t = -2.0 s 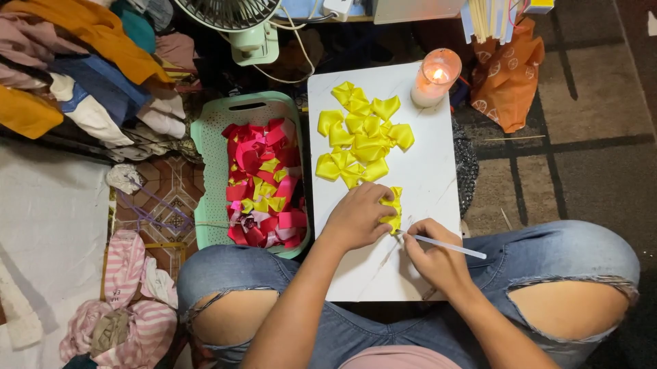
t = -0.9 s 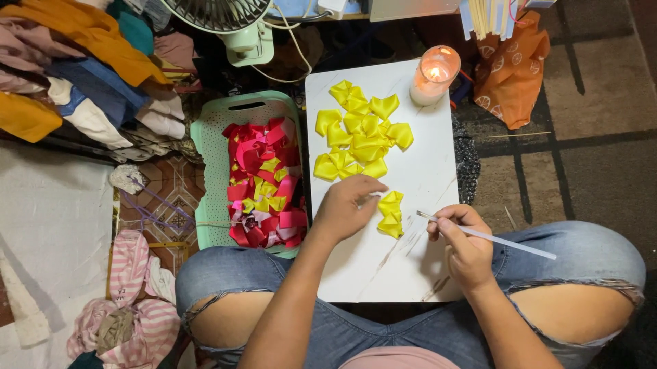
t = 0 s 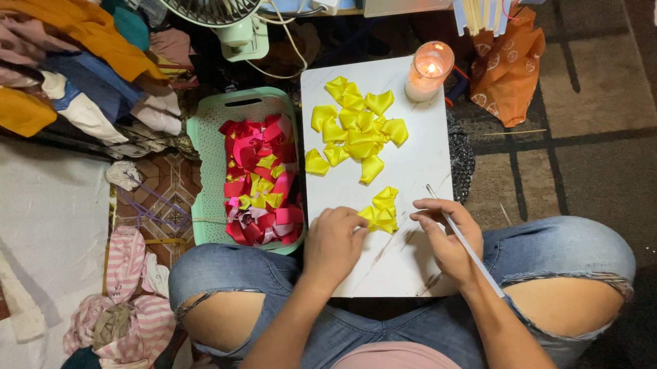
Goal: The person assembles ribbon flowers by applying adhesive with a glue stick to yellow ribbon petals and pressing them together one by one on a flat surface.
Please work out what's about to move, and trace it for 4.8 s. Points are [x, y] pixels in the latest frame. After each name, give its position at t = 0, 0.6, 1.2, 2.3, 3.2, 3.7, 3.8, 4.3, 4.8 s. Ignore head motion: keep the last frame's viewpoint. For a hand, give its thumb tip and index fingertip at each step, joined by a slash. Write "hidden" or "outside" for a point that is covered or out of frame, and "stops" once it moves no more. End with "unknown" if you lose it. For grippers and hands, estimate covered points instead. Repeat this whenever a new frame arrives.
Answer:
translucent glue stick: [465, 242] [424, 242] [421, 244] [416, 245] [436, 244] [471, 232] [490, 222] [492, 180] [433, 211]
yellow ribbon petal: [368, 216] [383, 246] [388, 245] [388, 242] hidden hidden hidden hidden hidden
yellow ribbon petal: [316, 163] [316, 163] [316, 163] [316, 163] [316, 163] [316, 163] [320, 162] [326, 168] [375, 191]
left hand: [364, 231]/[365, 229] [374, 245]/[380, 237] [379, 244]/[384, 237] [381, 234]/[385, 229] [392, 227]/[387, 227] [350, 187]/[345, 177] [329, 179]/[315, 159] [317, 174]/[318, 169] [362, 193]/[369, 183]
right hand: [425, 216]/[427, 203] [408, 223]/[394, 218] [398, 226]/[391, 216] [395, 227]/[395, 218] [417, 217]/[409, 211] [435, 201]/[428, 193] [451, 195]/[438, 185] [461, 159]/[434, 162] [389, 207]/[400, 183]

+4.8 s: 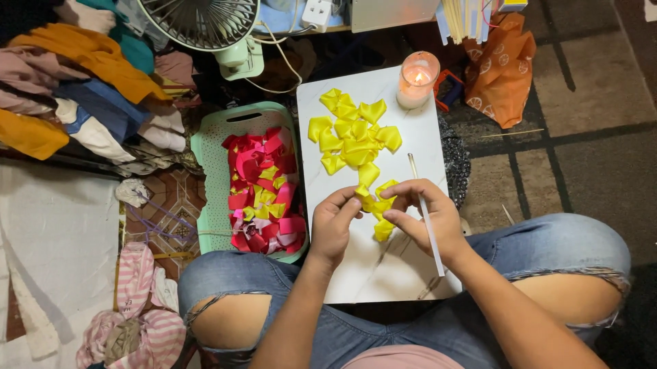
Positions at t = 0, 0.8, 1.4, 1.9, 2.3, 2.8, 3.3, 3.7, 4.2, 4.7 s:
translucent glue stick: [426, 215] [434, 212] [448, 207] [431, 209] [496, 176] [478, 69] [470, 71] [508, 167] [455, 203] [464, 178]
yellow ribbon petal: [365, 198] [378, 213] [383, 209] [382, 208] [381, 204] [380, 201] stops
left hand: [358, 200]/[365, 190] [378, 211]/[376, 214] [376, 213]/[383, 223] [384, 213]/[382, 191] [378, 207]/[382, 191] [375, 207]/[378, 193] [377, 207]/[374, 183] [375, 204]/[371, 182] [379, 208]/[372, 184] [379, 212]/[374, 186]
right hand: [383, 212]/[393, 189] [391, 216]/[404, 187] [415, 198]/[414, 180] [392, 211]/[404, 181] [480, 145]/[441, 144] [446, 69]/[441, 69] [444, 75]/[441, 72] [434, 166]/[446, 143] [398, 202]/[394, 196] [409, 195]/[415, 190]

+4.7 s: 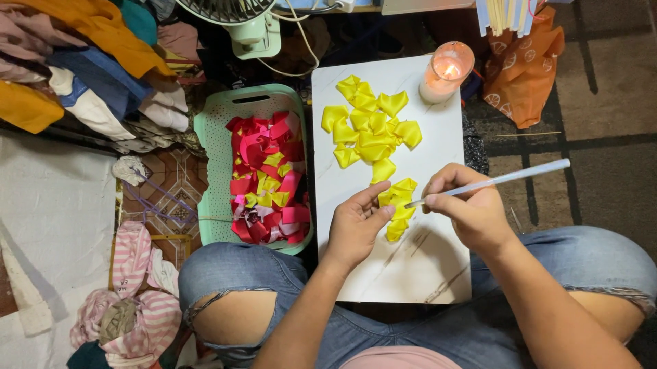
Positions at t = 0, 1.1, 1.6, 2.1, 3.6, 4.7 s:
translucent glue stick: [488, 182] [443, 211] [443, 209] [448, 208] [450, 202] [521, 69]
left hand: [391, 210]/[387, 183] [391, 198]/[392, 192] [386, 198]/[389, 190] [385, 195]/[384, 186] [393, 197]/[400, 192] [385, 199]/[385, 195]
right hand: [427, 195]/[433, 191] [402, 202]/[408, 180] [403, 199]/[411, 177] [406, 194]/[418, 170] [407, 200]/[418, 167] [488, 67]/[482, 62]

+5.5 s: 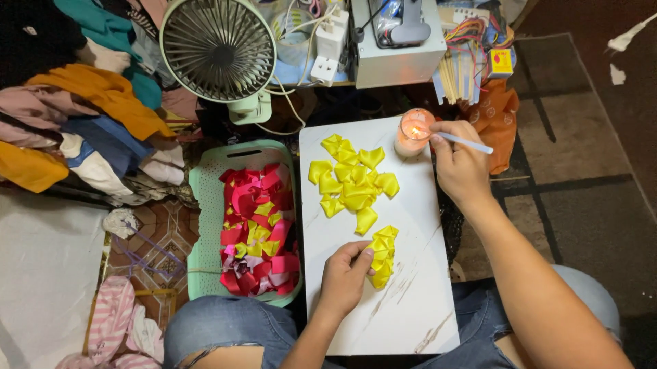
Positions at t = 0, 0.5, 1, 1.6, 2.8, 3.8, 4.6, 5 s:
translucent glue stick: [457, 139] [458, 139] [466, 139] [482, 280] [440, 298] [404, 301] [471, 289] [443, 305]
left hand: [369, 251]/[373, 245] [369, 251]/[373, 244] [368, 248]/[370, 241] [363, 251]/[357, 240] [384, 272]/[385, 264] [383, 273]/[384, 262] [383, 273]/[384, 263] [378, 265]/[383, 265]
right hand: [438, 135]/[431, 131] [438, 136]/[436, 133] [443, 133]/[441, 131] [430, 273]/[436, 268] [404, 286]/[405, 287] [392, 291]/[399, 292] [428, 283]/[423, 281] [412, 281]/[410, 266]

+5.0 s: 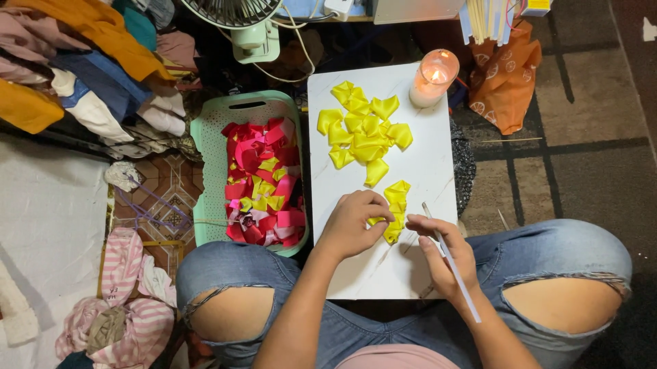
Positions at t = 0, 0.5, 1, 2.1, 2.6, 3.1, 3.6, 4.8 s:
translucent glue stick: [452, 262] [443, 259] [429, 265] [414, 270] [416, 277] [416, 284] [411, 286] [439, 272]
yellow ribbon petal: [376, 219] [365, 209] [385, 252] [389, 253] [390, 253] [391, 253] [393, 254] hidden
left hand: [386, 223]/[391, 222] [360, 208]/[357, 207] [378, 250]/[378, 245] [383, 239]/[388, 232] [384, 235]/[388, 231] [386, 235]/[389, 231] [392, 236]/[388, 231] [395, 225]/[389, 225]
right hand: [421, 238]/[420, 223] [424, 232]/[414, 220] [412, 244]/[412, 232] [401, 254]/[399, 249] [402, 259]/[399, 257] [402, 259]/[401, 258] [401, 263]/[403, 257] [426, 246]/[420, 230]

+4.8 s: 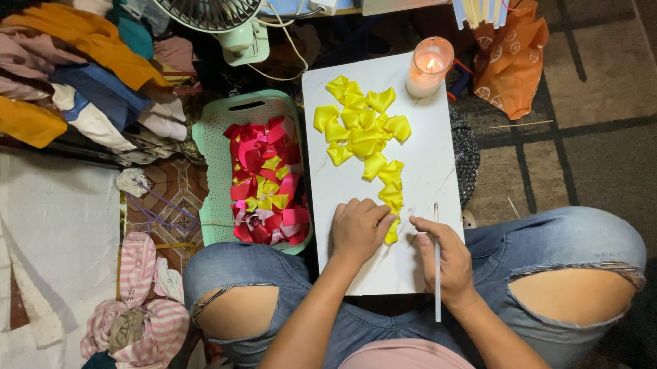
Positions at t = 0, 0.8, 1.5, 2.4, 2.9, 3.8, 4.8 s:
translucent glue stick: [437, 262] [529, 132] [479, 50] [494, 222] [461, 240] [473, 241] [450, 248]
yellow ribbon petal: [374, 166] [374, 166] [374, 166] [367, 160] [354, 184] hidden [337, 201]
left hand: [393, 216]/[387, 217] [370, 202]/[375, 186] [381, 204]/[384, 197] [380, 188]/[376, 164] [345, 176]/[339, 162] [379, 197]/[388, 191] [392, 218]/[401, 212]
right hand: [423, 237]/[417, 221] [483, 118]/[490, 111] [456, 54]/[456, 53] [452, 214]/[454, 207] [428, 216]/[419, 210] [439, 216]/[434, 211] [413, 226]/[411, 224]

